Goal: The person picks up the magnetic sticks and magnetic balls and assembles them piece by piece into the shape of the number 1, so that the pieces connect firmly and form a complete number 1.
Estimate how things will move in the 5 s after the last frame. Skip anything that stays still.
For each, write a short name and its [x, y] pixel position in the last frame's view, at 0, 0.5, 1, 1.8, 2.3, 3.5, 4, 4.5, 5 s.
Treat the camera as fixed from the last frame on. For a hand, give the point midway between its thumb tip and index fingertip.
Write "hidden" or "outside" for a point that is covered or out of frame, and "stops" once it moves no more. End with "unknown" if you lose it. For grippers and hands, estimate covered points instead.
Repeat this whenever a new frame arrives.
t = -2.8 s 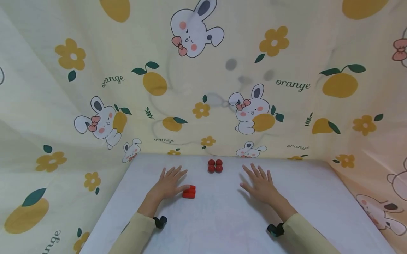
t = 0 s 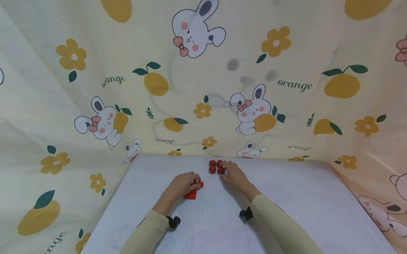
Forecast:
red magnetic ball: [221, 171] [223, 171] [225, 170] [232, 175] [230, 179] [226, 183] [226, 184] [231, 182] [233, 184]
red magnetic stick: [198, 185] [202, 184] [207, 183] [214, 185] [217, 187] [221, 191] [223, 191] [227, 191] [229, 193]
left hand: [204, 185] [208, 185] [211, 185] [219, 187] [222, 189] [225, 194] [226, 195] [222, 190] [215, 178]
right hand: [224, 172] [224, 171] [227, 171] [235, 175] [233, 178] [228, 182] [229, 183] [234, 181] [236, 183]

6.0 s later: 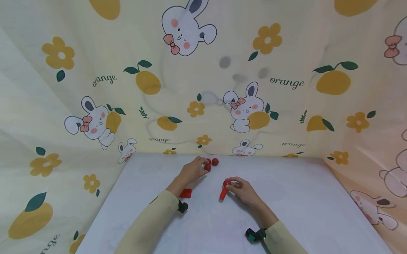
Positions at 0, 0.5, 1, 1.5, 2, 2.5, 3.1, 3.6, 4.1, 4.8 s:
red magnetic ball: [207, 168] [207, 167] [207, 169] [207, 171] [209, 173] [211, 179] [215, 187] [216, 193] [216, 196] [218, 199]
left hand: [212, 169] [212, 168] [211, 170] [210, 172] [213, 173] [216, 180] [219, 188] [221, 194] [221, 198] [222, 200]

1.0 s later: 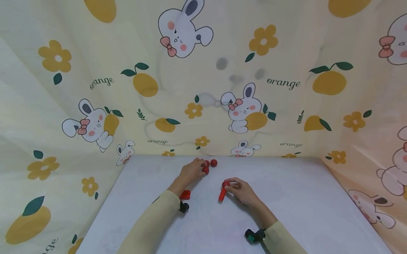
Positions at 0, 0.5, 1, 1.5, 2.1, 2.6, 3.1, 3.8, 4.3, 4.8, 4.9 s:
red magnetic ball: [205, 170] [206, 172] [208, 174] [210, 180] [213, 189] [215, 194] [215, 198] stops
left hand: [209, 171] [209, 173] [212, 175] [215, 181] [217, 189] [220, 195] [220, 199] stops

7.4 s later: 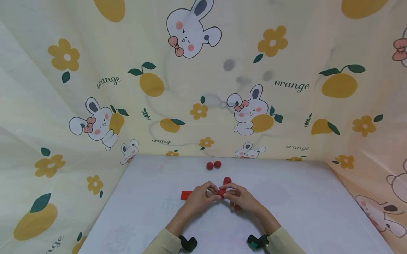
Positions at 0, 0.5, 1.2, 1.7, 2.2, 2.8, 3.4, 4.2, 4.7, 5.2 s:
red magnetic stick: [186, 193] [186, 193] [186, 193] [186, 193] [189, 194] [189, 193] [191, 191] [197, 188] [203, 190] [210, 195]
left hand: [223, 195] [217, 189] [198, 184] [193, 188] [194, 191] [194, 192] [195, 191] [202, 190] [208, 192] [215, 197]

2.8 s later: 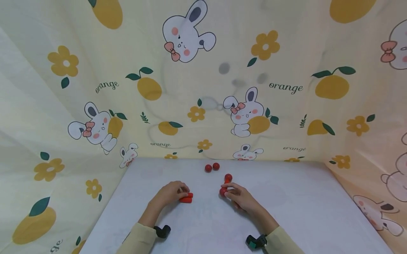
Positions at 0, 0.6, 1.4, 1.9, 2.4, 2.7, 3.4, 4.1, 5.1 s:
red magnetic stick: [188, 195] [189, 193] [196, 190] [202, 192] [208, 197] [211, 198] [218, 202] stops
left hand: [192, 194] [193, 194] [201, 192] [207, 194] [213, 199] [216, 201] [222, 204] [224, 203] [225, 201]

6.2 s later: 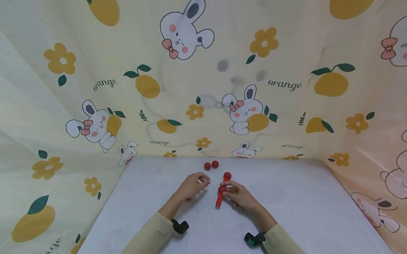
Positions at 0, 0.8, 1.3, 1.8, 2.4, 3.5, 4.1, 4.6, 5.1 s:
red magnetic ball: [207, 167] [207, 167] [207, 167] [207, 166] [207, 168] [211, 176] [212, 184] [211, 190] [209, 195]
left hand: [214, 182] [209, 168] [210, 166] [211, 167] [212, 169] [216, 176] [217, 184] [215, 191] [214, 195]

